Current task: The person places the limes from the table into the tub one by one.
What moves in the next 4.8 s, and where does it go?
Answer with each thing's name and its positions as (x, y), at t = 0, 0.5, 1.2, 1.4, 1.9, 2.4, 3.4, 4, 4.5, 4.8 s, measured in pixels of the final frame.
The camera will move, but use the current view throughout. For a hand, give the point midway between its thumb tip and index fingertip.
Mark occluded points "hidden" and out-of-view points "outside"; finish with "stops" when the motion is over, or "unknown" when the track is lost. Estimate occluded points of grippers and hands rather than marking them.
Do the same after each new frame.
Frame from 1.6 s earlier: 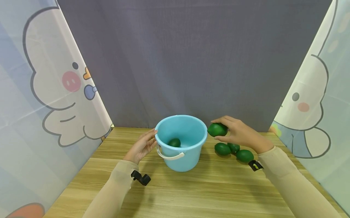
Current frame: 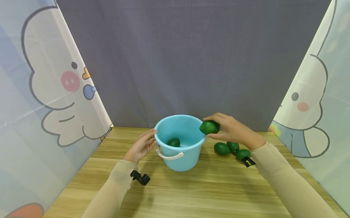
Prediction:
green lime: (209, 127) (206, 127) (202, 128) (200, 127) (198, 128) (197, 130) (189, 144) stops
right hand: (208, 131) (204, 131) (199, 131) (198, 131) (195, 132) (194, 133) (197, 133) (204, 133) (210, 134) (213, 136)

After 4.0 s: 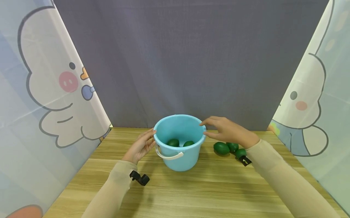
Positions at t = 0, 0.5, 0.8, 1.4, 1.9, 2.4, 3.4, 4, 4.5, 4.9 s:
right hand: (203, 133) (209, 134) (212, 136) (220, 141) (225, 145) (229, 149) (238, 152) (242, 155) (243, 158) (243, 159)

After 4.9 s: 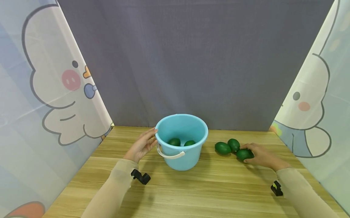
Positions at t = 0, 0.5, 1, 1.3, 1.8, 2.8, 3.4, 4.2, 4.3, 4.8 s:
green lime: (245, 156) (244, 155) (245, 156) (245, 155) (245, 154) (243, 151) (241, 149) (237, 144) (236, 144) (234, 142)
right hand: (244, 159) (244, 160) (244, 160) (244, 160) (244, 158) (243, 154) (241, 151) (236, 146) stops

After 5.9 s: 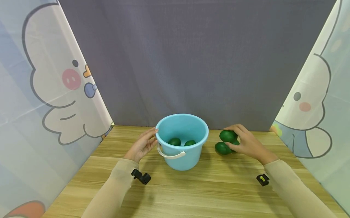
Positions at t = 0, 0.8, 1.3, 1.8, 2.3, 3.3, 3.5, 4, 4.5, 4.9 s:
green lime: (228, 136) (226, 133) (224, 131) (222, 129) (219, 127) (214, 125) (213, 125) (210, 123) (207, 124) (205, 125)
right hand: (228, 139) (226, 136) (224, 134) (222, 131) (219, 130) (213, 127) (212, 127) (209, 126) (206, 127) (204, 127)

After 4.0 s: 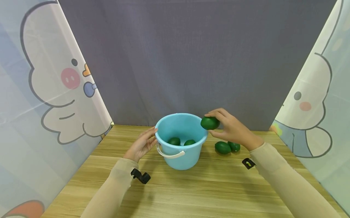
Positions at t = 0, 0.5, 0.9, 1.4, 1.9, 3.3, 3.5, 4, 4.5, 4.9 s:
green lime: (209, 123) (207, 124) (205, 124) (202, 126) (200, 127) (188, 142) stops
right hand: (209, 125) (206, 126) (203, 127) (200, 128) (198, 130) (202, 130) (205, 131) (208, 132) (212, 133) (214, 134)

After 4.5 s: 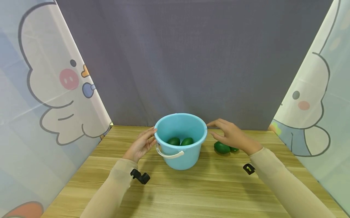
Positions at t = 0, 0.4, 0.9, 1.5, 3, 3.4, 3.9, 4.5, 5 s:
right hand: (211, 132) (213, 134) (217, 136) (220, 139) (221, 148) (220, 149) (220, 150) (219, 152) (217, 153)

